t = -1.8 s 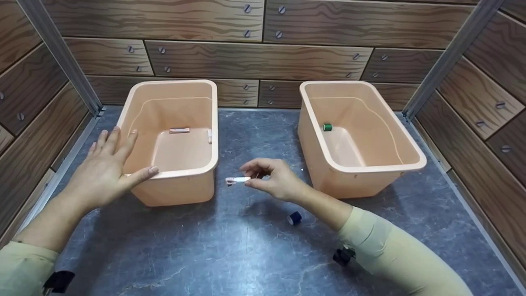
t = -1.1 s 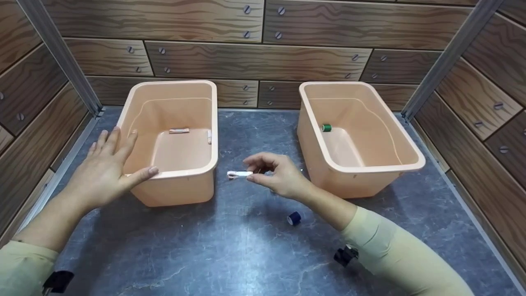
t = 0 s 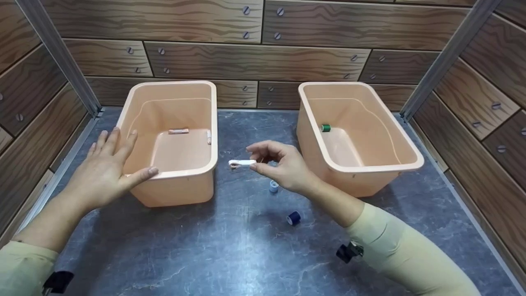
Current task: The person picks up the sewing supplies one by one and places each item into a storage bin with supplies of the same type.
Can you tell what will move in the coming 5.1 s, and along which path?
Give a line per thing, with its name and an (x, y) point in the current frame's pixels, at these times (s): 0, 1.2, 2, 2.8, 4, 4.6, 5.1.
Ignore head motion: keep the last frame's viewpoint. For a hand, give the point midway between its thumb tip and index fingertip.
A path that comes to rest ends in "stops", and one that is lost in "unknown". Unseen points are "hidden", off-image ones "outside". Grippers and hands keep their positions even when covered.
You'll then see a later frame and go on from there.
white and pink clip: (242, 163) (230, 147) (217, 126) (201, 115) (172, 95) (176, 90) (175, 92)
right hand: (257, 162) (250, 144) (239, 124) (223, 111) (204, 97) stops

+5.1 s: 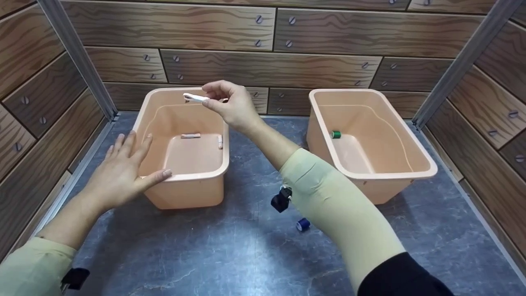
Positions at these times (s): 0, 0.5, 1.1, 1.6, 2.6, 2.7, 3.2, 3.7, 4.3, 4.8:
white and pink clip: (196, 98) (200, 102) (198, 106) (193, 113) (214, 159) stops
right hand: (214, 102) (216, 106) (215, 110) (210, 116) (209, 118) (209, 118) (209, 117) (212, 112) (214, 103) (225, 98)

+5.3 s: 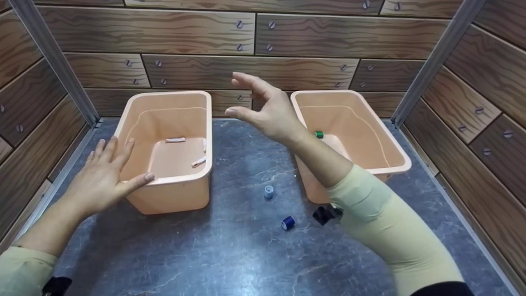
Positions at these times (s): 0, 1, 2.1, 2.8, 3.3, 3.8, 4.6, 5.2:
right hand: (239, 98) (321, 108) (378, 132) (387, 146) (387, 155) stops

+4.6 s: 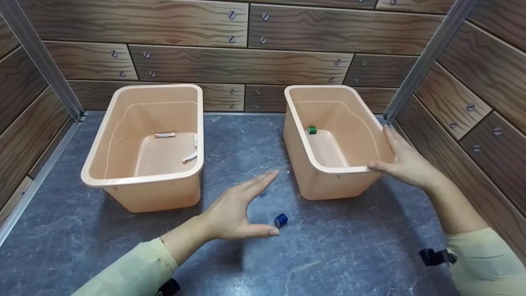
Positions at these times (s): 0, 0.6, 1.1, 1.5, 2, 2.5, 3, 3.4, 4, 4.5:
left hand: (286, 203) (292, 206) (292, 211) (291, 217) (291, 221) stops

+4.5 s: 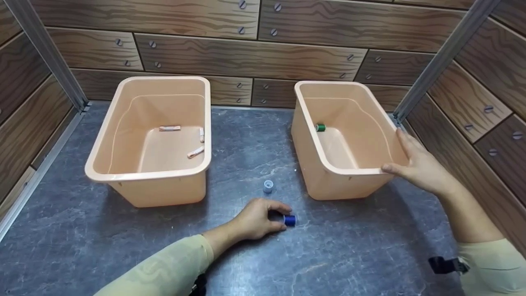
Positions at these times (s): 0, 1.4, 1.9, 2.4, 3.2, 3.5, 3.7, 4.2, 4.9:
dark blue thread spool: hidden (290, 215) (295, 202) (301, 176) (316, 144) (325, 130) (330, 125) (337, 109) (338, 101)

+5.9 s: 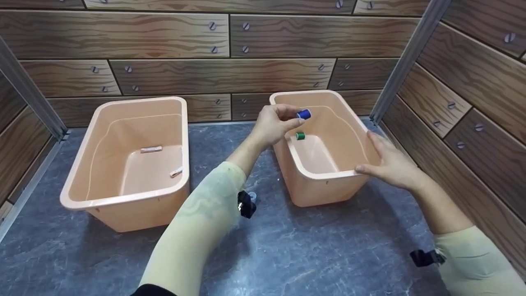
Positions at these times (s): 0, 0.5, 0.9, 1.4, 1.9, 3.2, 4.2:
dark blue thread spool: (303, 114) (304, 115) (305, 118) (307, 124) (309, 127) (305, 167) (305, 167)
left hand: (310, 122) (310, 122) (311, 124) (313, 130) (315, 132) (314, 126) (320, 134)

